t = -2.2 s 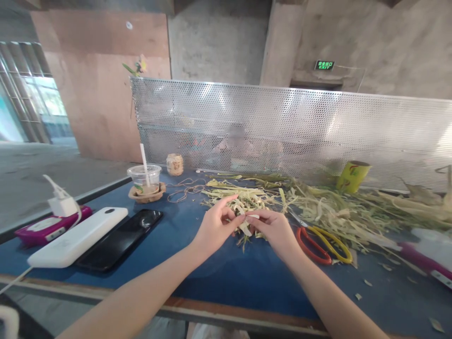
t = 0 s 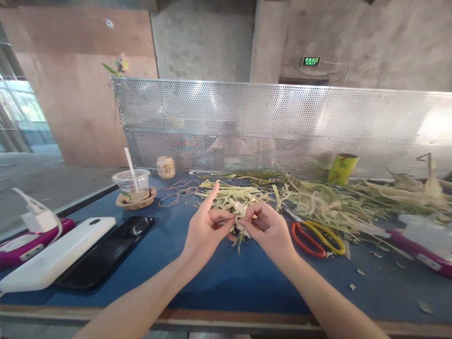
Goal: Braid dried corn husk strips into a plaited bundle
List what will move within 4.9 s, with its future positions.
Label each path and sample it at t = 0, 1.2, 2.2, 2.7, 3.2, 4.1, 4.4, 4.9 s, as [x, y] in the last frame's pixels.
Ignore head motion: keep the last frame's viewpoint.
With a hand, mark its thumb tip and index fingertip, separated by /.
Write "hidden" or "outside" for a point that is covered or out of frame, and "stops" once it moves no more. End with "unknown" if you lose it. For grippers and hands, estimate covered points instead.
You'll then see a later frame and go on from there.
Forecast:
left hand: [237, 217]/[213, 184] [234, 218]/[202, 178] [234, 213]/[218, 181] [236, 213]/[226, 186] [238, 215]/[215, 183] [244, 227]/[243, 203] [244, 224]/[249, 219] [238, 220]/[241, 220]
right hand: [242, 220]/[249, 219] [248, 209]/[253, 206] [250, 209]/[253, 208] [249, 208]/[251, 207] [249, 210]/[251, 208] [245, 214]/[250, 211] [242, 217]/[247, 214] [241, 220]/[247, 206]

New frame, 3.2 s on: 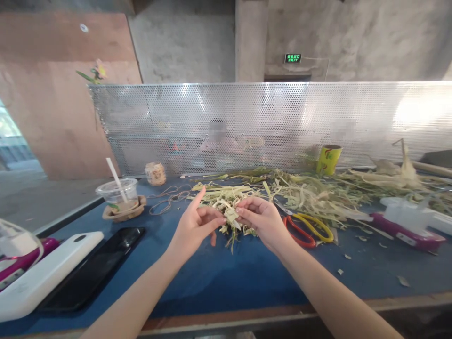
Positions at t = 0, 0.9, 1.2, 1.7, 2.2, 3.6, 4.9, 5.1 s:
small braid of pale corn husk strips: [232, 218] [231, 220] [230, 224] [228, 223] [224, 223] [224, 218] [228, 224] [230, 229]
left hand: [226, 217]/[203, 186] [234, 227]/[233, 203] [233, 224]/[239, 219] [227, 221]/[231, 221] [224, 214]/[226, 213] [231, 227]/[213, 190] [228, 229]/[207, 187] [229, 236]/[211, 190]
right hand: [236, 210]/[240, 208] [233, 215]/[238, 211] [231, 218]/[236, 215] [230, 221]/[236, 206] [228, 223]/[235, 244] [227, 220]/[229, 224] [222, 235]/[228, 223] [224, 238]/[229, 230]

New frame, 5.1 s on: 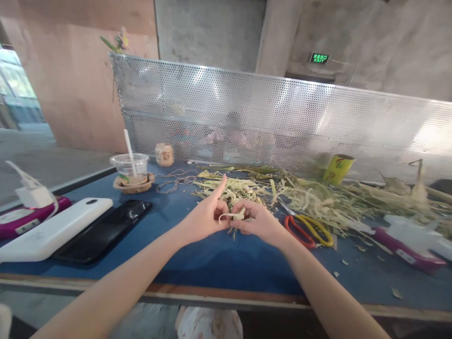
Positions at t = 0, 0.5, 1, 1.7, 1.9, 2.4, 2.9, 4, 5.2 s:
small braid of pale corn husk strips: [237, 216] [236, 212] [237, 210] [239, 207] [235, 221] [238, 222] [228, 223] [239, 212] [236, 211]
left hand: [235, 221]/[223, 177] [235, 219]/[224, 177] [234, 215]/[226, 181] [224, 195]/[210, 163] [225, 199]/[214, 165] [229, 218]/[244, 192] [225, 211]/[237, 181] [241, 221]/[223, 183] [239, 210]/[215, 177]
right hand: [230, 223]/[234, 217] [239, 203]/[236, 210] [235, 215]/[236, 208] [237, 210]/[241, 213] [227, 227]/[233, 226] [233, 221]/[238, 229] [227, 220]/[235, 229] [232, 213]/[236, 214] [238, 207]/[240, 212]

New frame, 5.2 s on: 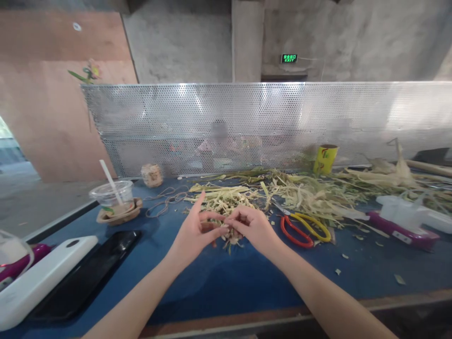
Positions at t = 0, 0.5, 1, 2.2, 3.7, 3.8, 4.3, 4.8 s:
small braid of pale corn husk strips: [226, 226] [225, 224] [228, 222] [224, 220] [221, 233] [222, 235] [223, 221] [220, 236]
left hand: [227, 226]/[201, 193] [226, 225]/[204, 185] [218, 224]/[205, 186] [220, 226]/[196, 188] [231, 237]/[205, 197] [231, 239]/[208, 198] [224, 229]/[198, 191] [230, 236]/[203, 199]
right hand: [227, 221]/[230, 226] [227, 222]/[227, 227] [236, 210]/[241, 215] [228, 225]/[223, 216] [224, 229]/[224, 228] [227, 226]/[225, 220] [225, 224]/[223, 221] [226, 243]/[215, 234]

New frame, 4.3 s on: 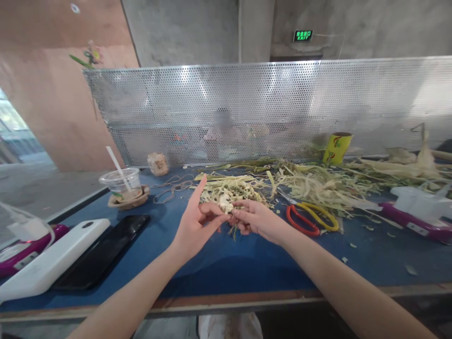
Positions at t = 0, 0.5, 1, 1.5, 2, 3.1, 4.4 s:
small braid of pale corn husk strips: [227, 207] [225, 221] [231, 220] [234, 214] [233, 216] [231, 209] [229, 213]
left hand: [229, 214]/[202, 178] [234, 222]/[208, 186] [236, 229]/[213, 189] [224, 216]/[207, 181] [216, 207]/[195, 175] [223, 212]/[208, 187] [233, 219]/[208, 178]
right hand: [229, 210]/[227, 207] [231, 228]/[220, 219] [230, 221]/[231, 223] [231, 215]/[234, 215] [230, 215]/[235, 216] [228, 211]/[235, 210] [233, 211]/[231, 206]

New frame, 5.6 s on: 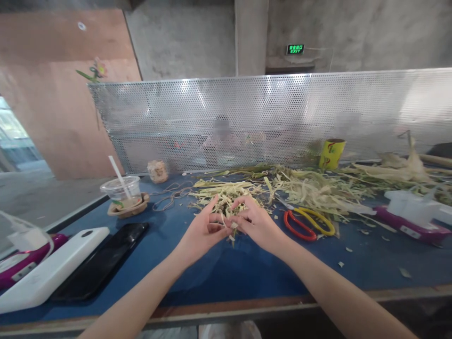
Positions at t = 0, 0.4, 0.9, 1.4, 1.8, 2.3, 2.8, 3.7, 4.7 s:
small braid of pale corn husk strips: [230, 224] [232, 223] [233, 218] [228, 228] [229, 220] [227, 224] [224, 229] [223, 216] [222, 216]
left hand: [234, 227]/[217, 195] [236, 228]/[222, 199] [228, 227]/[204, 189] [225, 233]/[203, 187] [223, 226]/[192, 187] [223, 219]/[197, 182] [222, 218]/[198, 185] [213, 205]/[201, 184] [228, 224]/[202, 193]
right hand: [233, 217]/[234, 211] [234, 215]/[237, 210] [248, 192]/[239, 195] [225, 236]/[223, 231] [225, 219]/[228, 219] [224, 222]/[226, 225] [218, 232]/[226, 231] [222, 224]/[230, 226] [232, 224]/[228, 230]

